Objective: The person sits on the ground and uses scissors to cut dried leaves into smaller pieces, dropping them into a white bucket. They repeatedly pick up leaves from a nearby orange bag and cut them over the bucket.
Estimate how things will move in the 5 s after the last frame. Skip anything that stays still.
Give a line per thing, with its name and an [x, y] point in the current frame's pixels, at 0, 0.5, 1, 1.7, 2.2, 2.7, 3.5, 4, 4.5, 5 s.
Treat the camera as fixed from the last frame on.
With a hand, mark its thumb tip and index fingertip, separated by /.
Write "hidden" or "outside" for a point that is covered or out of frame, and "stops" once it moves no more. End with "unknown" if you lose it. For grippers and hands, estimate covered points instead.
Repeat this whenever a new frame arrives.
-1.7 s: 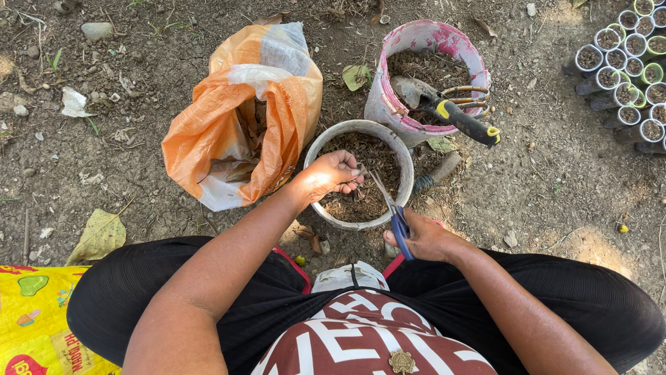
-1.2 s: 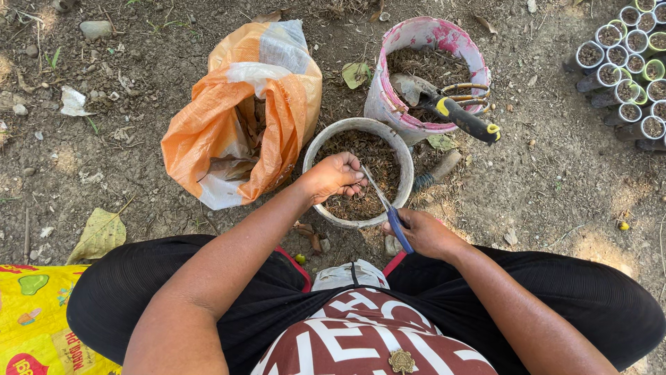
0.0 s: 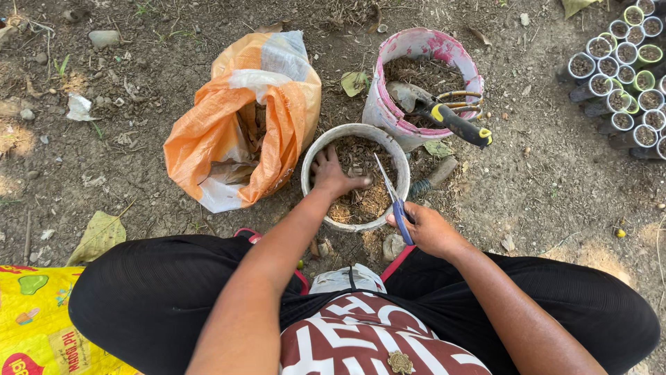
left hand: [365, 184]/[329, 144] [385, 206]/[396, 174] [366, 209]/[376, 198] [326, 189]/[330, 170] [361, 176]/[360, 169] [364, 171]/[362, 175] [368, 173]/[370, 167] [364, 172]/[365, 168] [368, 172]/[367, 168] [364, 170]/[363, 163]
right hand: [387, 217]/[392, 219] [395, 210]/[402, 216] [395, 216]/[405, 221] [393, 215]/[401, 219] [387, 215]/[395, 219] [386, 217]/[397, 222] [383, 228]/[407, 216] [385, 220]/[400, 224] [383, 224]/[403, 226] [383, 226]/[401, 218]

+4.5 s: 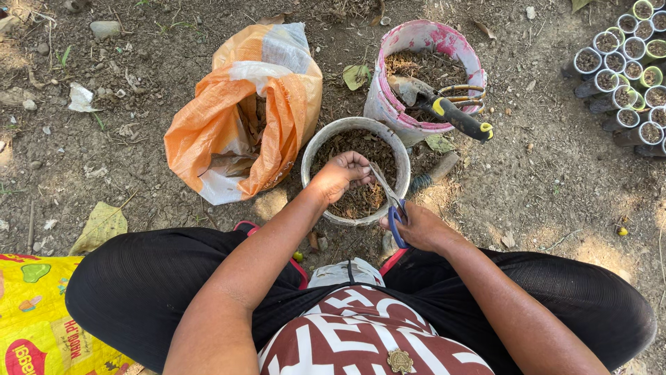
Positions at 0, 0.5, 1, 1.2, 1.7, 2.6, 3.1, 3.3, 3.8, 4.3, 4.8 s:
left hand: [366, 169]/[366, 165] [362, 167]/[362, 160] [359, 172]/[359, 166] [353, 170]/[355, 164] [360, 175]/[360, 170] [360, 174]/[363, 170] [356, 170]/[358, 167] [361, 173]/[363, 170] [361, 175]/[362, 172] [342, 171]/[339, 160] [338, 154]/[345, 143]
right hand: [380, 221]/[400, 223] [380, 223]/[399, 216] [376, 214]/[389, 225] [372, 218]/[385, 220] [371, 223]/[391, 225] [370, 227]/[394, 218] [371, 230]/[393, 220] [371, 229]/[392, 223] [372, 220]/[388, 226] [373, 215]/[387, 215] [377, 214]/[393, 216]

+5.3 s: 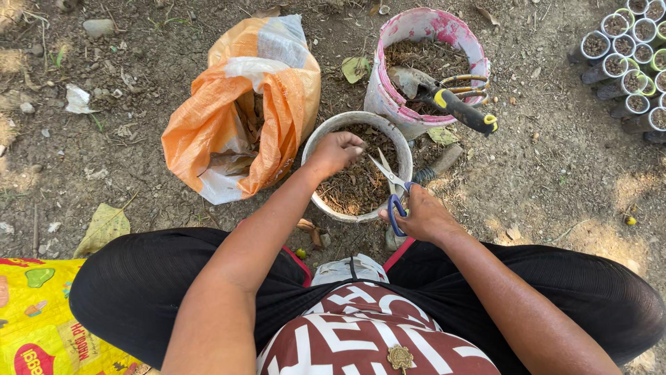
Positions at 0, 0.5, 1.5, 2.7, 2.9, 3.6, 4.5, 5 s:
left hand: [361, 151]/[363, 147] [367, 161]/[370, 158] [361, 163]/[364, 161] [356, 153]/[356, 147] [362, 145]/[358, 145] [365, 150]/[367, 150] [373, 153]/[377, 150] [373, 153]/[376, 150]
right hand: [379, 213]/[412, 199] [379, 209]/[403, 206] [374, 215]/[396, 217] [381, 212]/[405, 196] [382, 214]/[411, 194] [388, 201]/[403, 204] [379, 213]/[408, 198] [384, 202]/[403, 204]

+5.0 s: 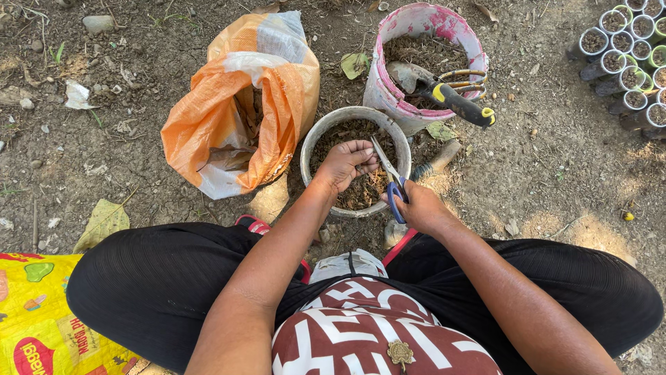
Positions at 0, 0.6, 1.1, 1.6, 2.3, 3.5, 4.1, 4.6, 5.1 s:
left hand: [370, 149]/[373, 147] [372, 151]/[375, 148] [359, 158]/[357, 155] [354, 166]/[357, 164] [366, 154]/[372, 154] [366, 155]/[370, 156] [367, 170]/[370, 163] [360, 147]/[365, 144] [372, 145]/[377, 142]
right hand: [381, 197]/[401, 200] [377, 208]/[404, 193] [382, 199]/[402, 197] [383, 204]/[403, 192] [386, 208]/[414, 195] [391, 199]/[408, 197] [383, 212]/[410, 188] [386, 210]/[415, 184] [388, 204]/[415, 196]

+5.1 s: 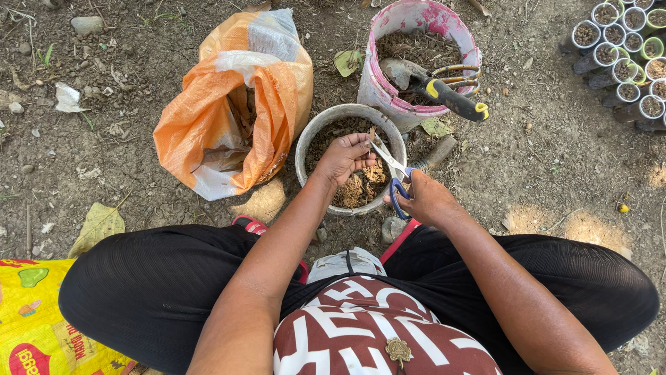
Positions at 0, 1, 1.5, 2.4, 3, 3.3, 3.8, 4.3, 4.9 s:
left hand: [369, 142]/[374, 139] [351, 177]/[359, 149] [361, 134]/[346, 113] [349, 175]/[340, 166] [336, 143]/[344, 134] [342, 143]/[345, 143] [359, 152]/[365, 154] [360, 146]/[364, 151] [351, 145]/[358, 141]
right hand: [385, 200]/[412, 192] [392, 194]/[410, 183] [393, 186]/[410, 180] [393, 190]/[414, 184] [399, 191]/[417, 187] [395, 191]/[414, 180] [385, 212]/[408, 188] stops

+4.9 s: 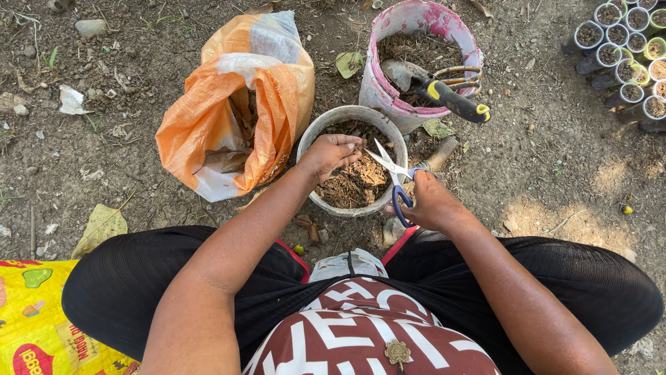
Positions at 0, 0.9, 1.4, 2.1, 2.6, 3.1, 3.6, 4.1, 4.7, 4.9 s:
blue-handled scissors: [398, 176] [393, 178] [393, 179] [393, 182] [395, 182] [394, 184] [394, 191] [397, 187] [389, 181] [387, 185]
left hand: [353, 146]/[360, 141] [350, 148]/[352, 136] [329, 166]/[333, 154] [357, 158]/[363, 153] [354, 152]/[358, 150] [359, 152]/[363, 150] [351, 156]/[348, 154] [358, 141]/[357, 132] [355, 152]/[357, 149] [348, 160]/[352, 152]
right hand: [386, 211]/[414, 183] [388, 201]/[408, 198] [389, 200]/[408, 193] [384, 217]/[413, 186] [384, 215]/[416, 191] [384, 209]/[412, 196] [391, 226]/[418, 194] [394, 220]/[422, 192] [382, 213]/[407, 188] [378, 206]/[399, 201]

